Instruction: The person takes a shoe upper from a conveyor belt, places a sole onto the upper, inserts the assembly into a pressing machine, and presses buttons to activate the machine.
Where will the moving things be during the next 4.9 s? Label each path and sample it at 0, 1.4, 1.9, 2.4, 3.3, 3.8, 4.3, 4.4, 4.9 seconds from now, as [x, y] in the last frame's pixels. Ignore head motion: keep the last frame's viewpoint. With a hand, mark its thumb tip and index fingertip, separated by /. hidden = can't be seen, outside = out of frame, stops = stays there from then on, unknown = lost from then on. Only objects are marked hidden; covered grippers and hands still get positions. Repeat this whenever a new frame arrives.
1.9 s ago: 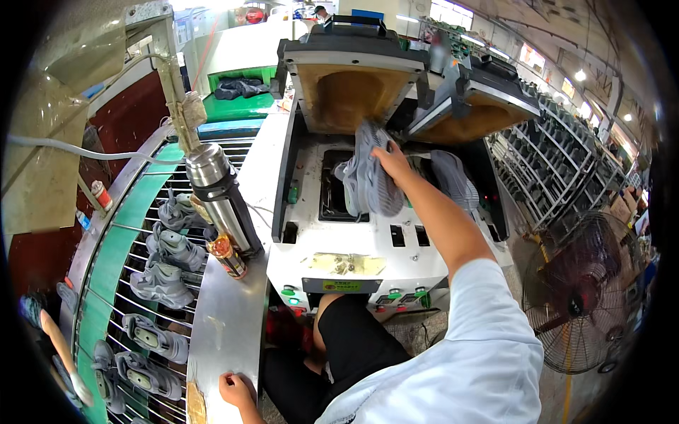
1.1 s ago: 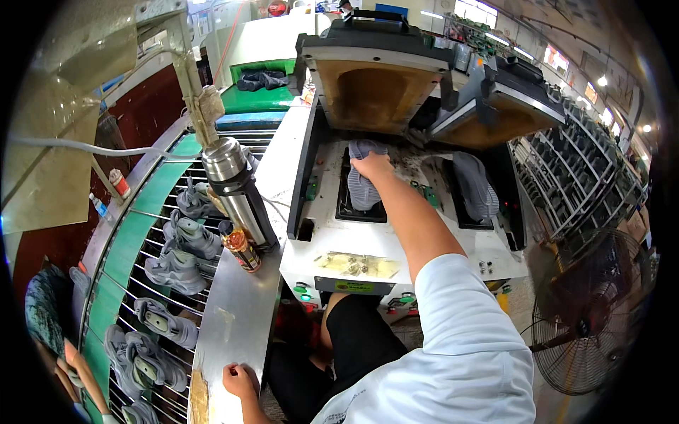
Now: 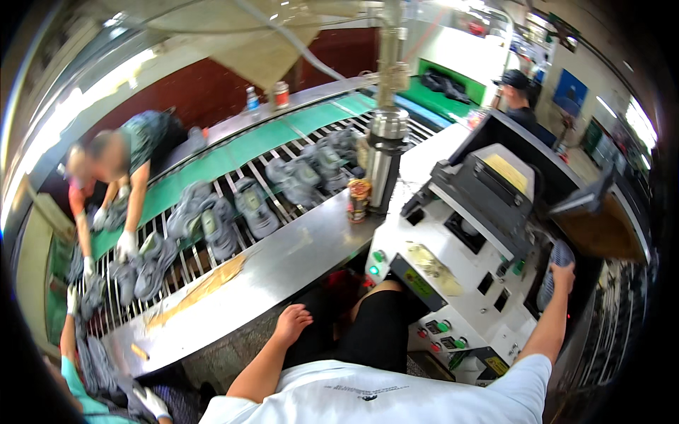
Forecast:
gray sneaker: [555, 273] [214, 301] [212, 294] stops
gray sneaker: [189, 210] [189, 210] [189, 210] [198, 209] [152, 261] [361, 283] [548, 331] [559, 319] [563, 270]
left hand: [300, 306]/[304, 304] [206, 321]/[196, 296] [169, 238]/[173, 234] [183, 211]/[191, 217] [127, 279]/[125, 269] [339, 328]/[344, 328] [338, 306]/[338, 312] [341, 305]/[341, 313] [343, 302]/[345, 309]
right hand: [557, 265]/[576, 260] [259, 309]/[252, 300] [259, 272]/[261, 270] [255, 278]/[258, 274] [270, 288]/[269, 286] [387, 310]/[369, 279] [544, 346]/[573, 330] [560, 326]/[587, 312] [568, 254]/[581, 250]

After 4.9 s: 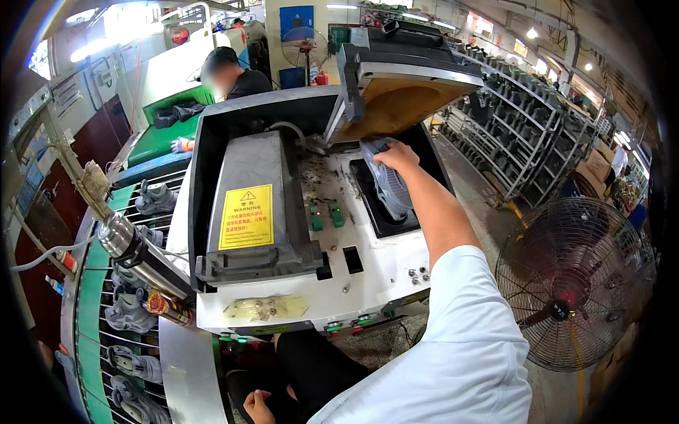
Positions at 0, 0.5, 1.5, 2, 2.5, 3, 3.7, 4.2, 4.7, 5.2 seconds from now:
gray sneaker: hidden hidden hidden [241, 226] [267, 199] [263, 201] [197, 393] outside outside outside
gray sneaker: [387, 178] [387, 184] [393, 206] stops
left hand: [259, 392]/[267, 393] [302, 361]/[309, 365] outside outside outside outside outside outside unknown
right hand: [378, 163]/[389, 145] [394, 197]/[403, 183] [313, 361]/[317, 358] [276, 298]/[276, 296] [257, 193]/[271, 173] [254, 189]/[278, 166] [220, 382]/[202, 367] outside [290, 404]/[282, 399] [253, 423]/outside

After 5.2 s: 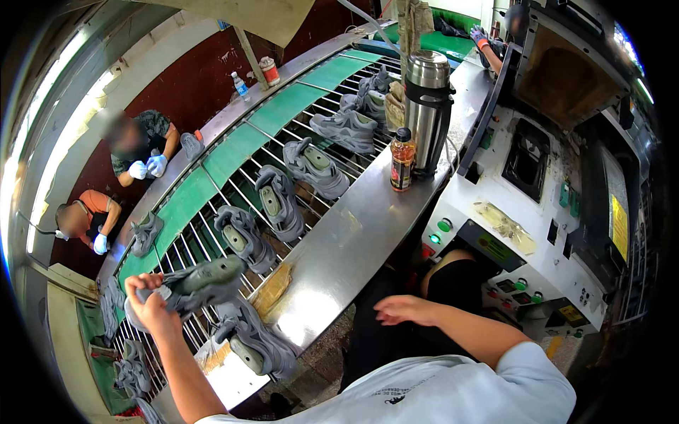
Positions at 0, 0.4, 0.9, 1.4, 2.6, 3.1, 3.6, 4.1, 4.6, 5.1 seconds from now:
gray sneaker: [253, 338] [253, 338] hidden hidden hidden [249, 325] [238, 290] [230, 240] [235, 242] [235, 242]
gray sneaker: [606, 232] [606, 232] [606, 232] [606, 232] [606, 232] [599, 222] [617, 223] [612, 271] [367, 294] [231, 351]
gray sneaker: [187, 290] [336, 327] [484, 246] [548, 146] [532, 142] hidden hidden hidden hidden hidden
left hand: [162, 298]/[143, 283] [258, 357]/[227, 319] [429, 304]/[433, 287] [351, 280]/[350, 282] [416, 255]/[412, 241] [273, 366]/[247, 367] [261, 309]/[235, 305] [252, 259]/[223, 256] [344, 364]/[326, 321] [241, 369]/[222, 364]
right hand: [386, 311]/[375, 310] [352, 290]/[322, 307] [513, 245]/[479, 225] [544, 127]/[562, 123] [591, 284]/[597, 280] [602, 209]/[611, 205] [610, 233]/[626, 237] [602, 297]/[605, 281] [399, 308]/[373, 284] [351, 342]/[334, 330]

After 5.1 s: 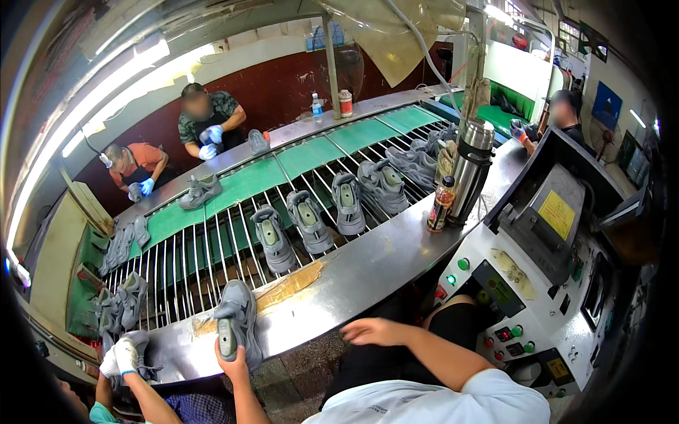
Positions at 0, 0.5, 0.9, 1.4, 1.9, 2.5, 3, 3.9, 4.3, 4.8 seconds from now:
gray sneaker: [238, 323] [242, 263] [248, 250] [249, 252] [265, 249] stops
left hand: [239, 344]/[220, 335] [240, 268]/[227, 268] [247, 273]/[229, 270] [254, 290]/[241, 284] [301, 283]/[302, 303] [312, 289]/[308, 314] [308, 286]/[303, 310] [298, 298]/[299, 308] [349, 295]/[352, 306] [443, 321]/[438, 322]
right hand: [360, 342]/[347, 330] [478, 343]/[472, 352] [453, 332]/[453, 354] [451, 329]/[459, 347] [476, 339]/[469, 350] [453, 385]/[453, 389] [453, 382]/[450, 385] [460, 367]/[459, 368] [534, 274]/[542, 267] [534, 228]/[549, 210]

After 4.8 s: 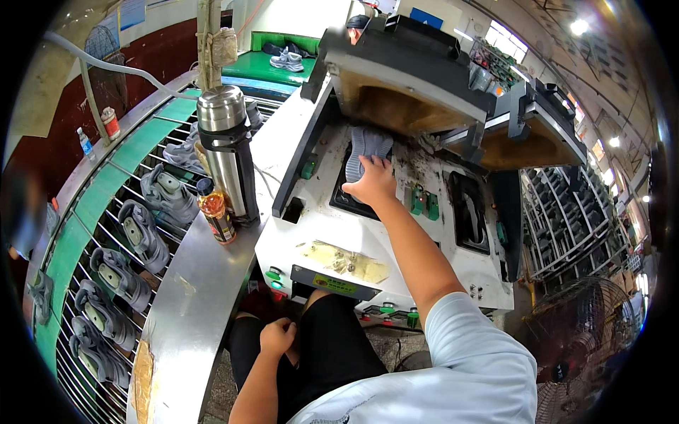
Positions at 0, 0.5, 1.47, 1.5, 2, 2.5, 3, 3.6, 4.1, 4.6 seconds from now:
gray sneaker: [367, 156] [367, 159] [359, 158] [361, 159] [364, 162] [365, 165] [376, 157] [225, 319] outside [102, 378]
left hand: [295, 326]/[291, 327] [334, 292]/[332, 284] [337, 277]/[333, 268] [337, 277]/[333, 268] [344, 276]/[340, 265] [297, 311]/[297, 309] [204, 343]/[203, 342] [225, 374]/[195, 341] outside [112, 387]/[100, 393]
right hand: [348, 188]/[364, 157] [354, 191]/[368, 168] [359, 195]/[368, 176] [358, 194]/[367, 176] [359, 195]/[368, 178] [366, 138]/[387, 122] [364, 143]/[400, 130] [265, 333]/[240, 311] [211, 392]/[201, 384] [224, 338]/[223, 333]

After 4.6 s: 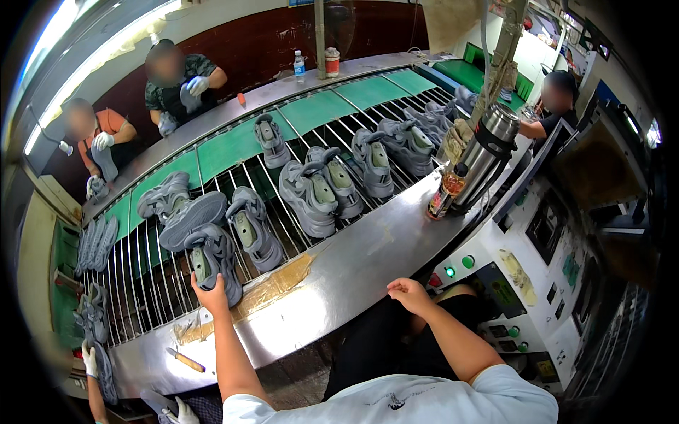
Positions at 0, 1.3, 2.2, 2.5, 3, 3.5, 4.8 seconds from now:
gray sneaker: [214, 263] [239, 226] stops
gray sneaker: [271, 140] [278, 136] [446, 278] [543, 320] [600, 290] [593, 287] hidden
left hand: [217, 275]/[193, 272] [273, 139]/[258, 141] [395, 318]/[397, 285] [484, 341]/[486, 341] [415, 301]/[416, 304] [430, 325]/[428, 325] [212, 246]/[194, 233]
right hand: [390, 292]/[388, 288] [344, 262]/[350, 258] [450, 297]/[438, 272] [550, 345]/[548, 320] [609, 284]/[620, 280] [592, 294]/[601, 293] [317, 299]/[319, 294]

